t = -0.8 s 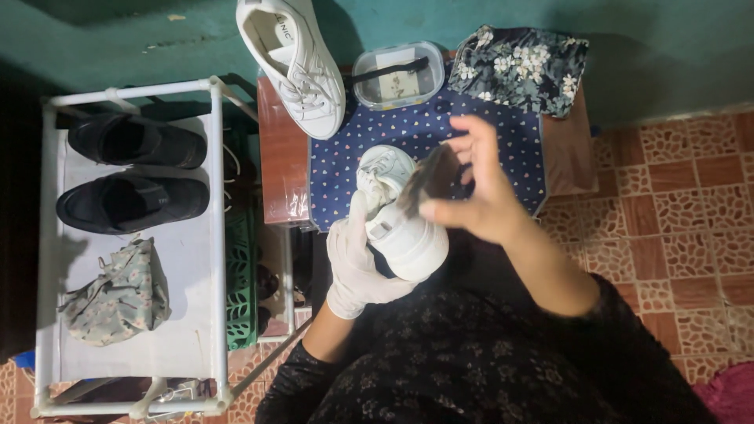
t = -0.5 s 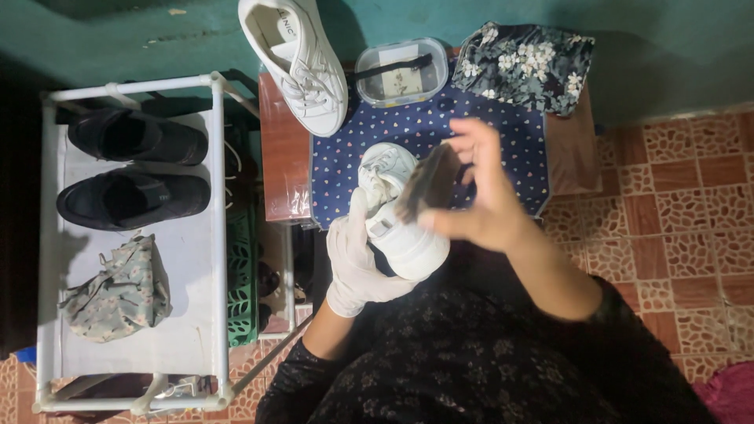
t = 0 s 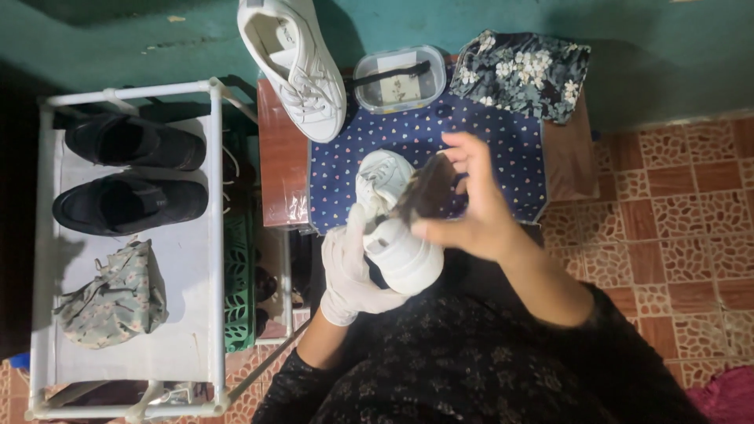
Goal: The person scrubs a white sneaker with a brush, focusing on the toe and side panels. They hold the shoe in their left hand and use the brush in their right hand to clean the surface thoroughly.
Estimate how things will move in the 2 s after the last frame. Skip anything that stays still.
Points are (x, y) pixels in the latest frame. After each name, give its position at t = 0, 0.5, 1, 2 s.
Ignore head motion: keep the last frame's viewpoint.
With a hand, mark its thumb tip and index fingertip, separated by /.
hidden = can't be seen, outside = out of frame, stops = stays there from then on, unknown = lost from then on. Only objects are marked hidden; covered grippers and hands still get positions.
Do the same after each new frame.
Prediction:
white sneaker: (396, 224) (387, 224) (391, 207) (368, 177)
dark shoe brush: (428, 190) (423, 201) (487, 181) (601, 175)
left hand: (422, 296)/(354, 211) (404, 304)/(338, 214) (396, 276)/(349, 184) (463, 183)/(444, 134)
right hand: (413, 233)/(448, 138) (413, 241)/(445, 149) (497, 207)/(542, 132) (582, 196)/(687, 157)

